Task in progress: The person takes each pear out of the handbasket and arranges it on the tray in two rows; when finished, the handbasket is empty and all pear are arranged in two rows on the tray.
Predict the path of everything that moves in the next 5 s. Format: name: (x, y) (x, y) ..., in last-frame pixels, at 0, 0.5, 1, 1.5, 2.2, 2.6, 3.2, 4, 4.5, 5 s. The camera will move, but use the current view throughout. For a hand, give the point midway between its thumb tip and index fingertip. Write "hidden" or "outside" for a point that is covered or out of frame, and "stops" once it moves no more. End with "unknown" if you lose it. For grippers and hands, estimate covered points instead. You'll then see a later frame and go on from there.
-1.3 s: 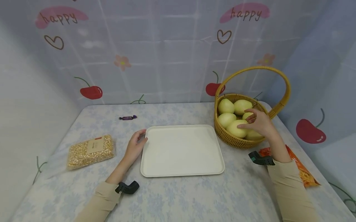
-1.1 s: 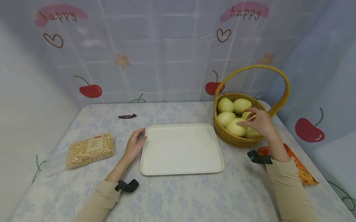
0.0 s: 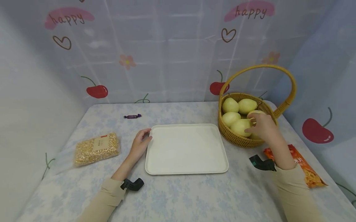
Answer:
pale yellow-green pear: (241, 128) (242, 128) (242, 128) (241, 124) (237, 117) (223, 115) (184, 123) (170, 131) (167, 132) (166, 133)
right hand: (246, 123) (240, 123) (240, 123) (240, 117) (238, 111) (224, 109) (182, 119) (167, 128) stops

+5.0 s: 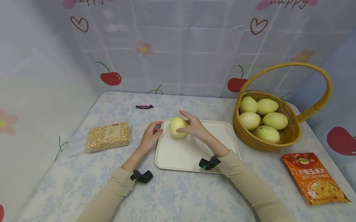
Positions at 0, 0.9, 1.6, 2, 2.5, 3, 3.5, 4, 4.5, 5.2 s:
pale yellow-green pear: (249, 120) (249, 120) (249, 120) (249, 120) (249, 120) (249, 120) (249, 120) (250, 120) (250, 120) (254, 113)
right hand: (179, 120) (178, 121) (178, 119) (191, 117) (230, 109) (251, 108) (251, 112) (249, 113) (251, 115) (255, 107)

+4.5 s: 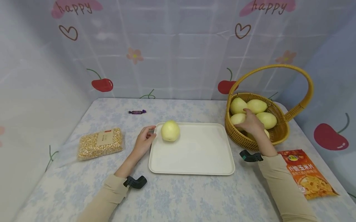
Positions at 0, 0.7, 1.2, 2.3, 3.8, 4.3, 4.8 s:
pale yellow-green pear: (239, 121) (241, 113) (237, 111) (196, 128) (192, 131) stops
right hand: (241, 116) (244, 108) (238, 106) (197, 125) (191, 128) stops

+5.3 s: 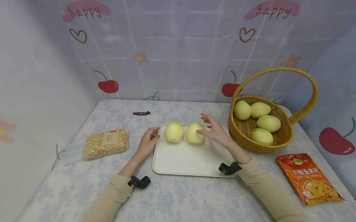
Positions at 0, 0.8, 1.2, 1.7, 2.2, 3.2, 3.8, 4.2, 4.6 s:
pale yellow-green pear: (262, 137) (262, 137) (262, 137) (259, 135) (255, 133) (254, 132) (254, 131) (249, 118) (226, 121)
right hand: (200, 122) (248, 118) (264, 126) (261, 126) (260, 124) (256, 129) (257, 127) (253, 113) (231, 118)

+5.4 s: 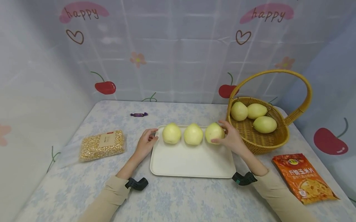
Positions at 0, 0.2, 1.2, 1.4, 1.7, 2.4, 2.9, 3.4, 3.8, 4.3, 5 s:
right hand: (217, 130) (216, 131) (217, 130) (217, 130) (216, 131) (218, 128) (228, 118) (243, 112) (253, 110) (264, 109) (272, 113)

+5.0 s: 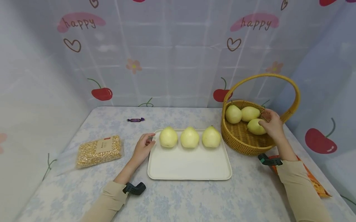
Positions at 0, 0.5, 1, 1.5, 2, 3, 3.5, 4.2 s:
pale yellow-green pear: (257, 126) (256, 127) (257, 130) (258, 133) (258, 132) (256, 131) (250, 123) (197, 142)
right hand: (264, 115) (262, 118) (264, 119) (266, 120) (262, 120) (258, 125) (252, 118) (199, 140)

